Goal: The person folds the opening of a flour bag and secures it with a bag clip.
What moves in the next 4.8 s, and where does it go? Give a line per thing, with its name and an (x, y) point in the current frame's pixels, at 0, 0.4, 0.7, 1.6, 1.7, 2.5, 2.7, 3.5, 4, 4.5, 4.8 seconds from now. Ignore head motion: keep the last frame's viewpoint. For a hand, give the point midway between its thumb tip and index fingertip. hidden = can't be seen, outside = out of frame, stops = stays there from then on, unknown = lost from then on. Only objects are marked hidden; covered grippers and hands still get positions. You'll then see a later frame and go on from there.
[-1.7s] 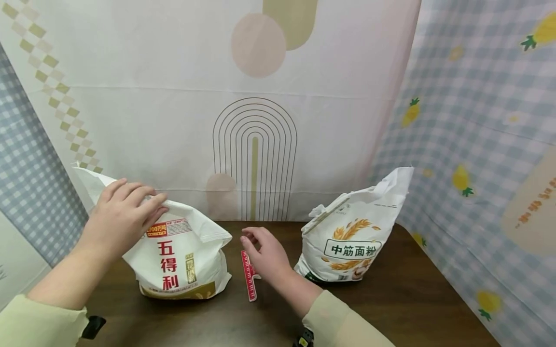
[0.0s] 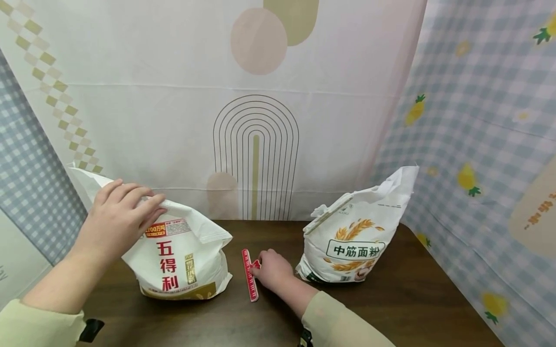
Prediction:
red and white bag clip: (250, 275) (251, 273) (252, 274) (253, 269) (254, 266) (252, 252) (250, 252) (244, 241) (237, 234) (234, 225) (231, 217)
right hand: (257, 269) (255, 265) (256, 262) (256, 260) (257, 258) (256, 245) (254, 245) (249, 235) (246, 228) (245, 221) (243, 215)

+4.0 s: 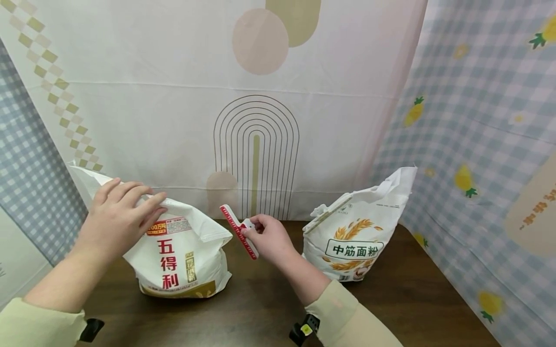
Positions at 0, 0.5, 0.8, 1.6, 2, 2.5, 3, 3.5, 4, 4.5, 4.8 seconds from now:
red and white bag clip: (240, 231) (236, 222) (233, 215) (228, 205) (220, 210) (212, 213) (204, 214) (200, 214) (194, 214) stops
right hand: (246, 227) (245, 220) (244, 214) (239, 206) (232, 212) (224, 213) (214, 216) (211, 219) (206, 217) stops

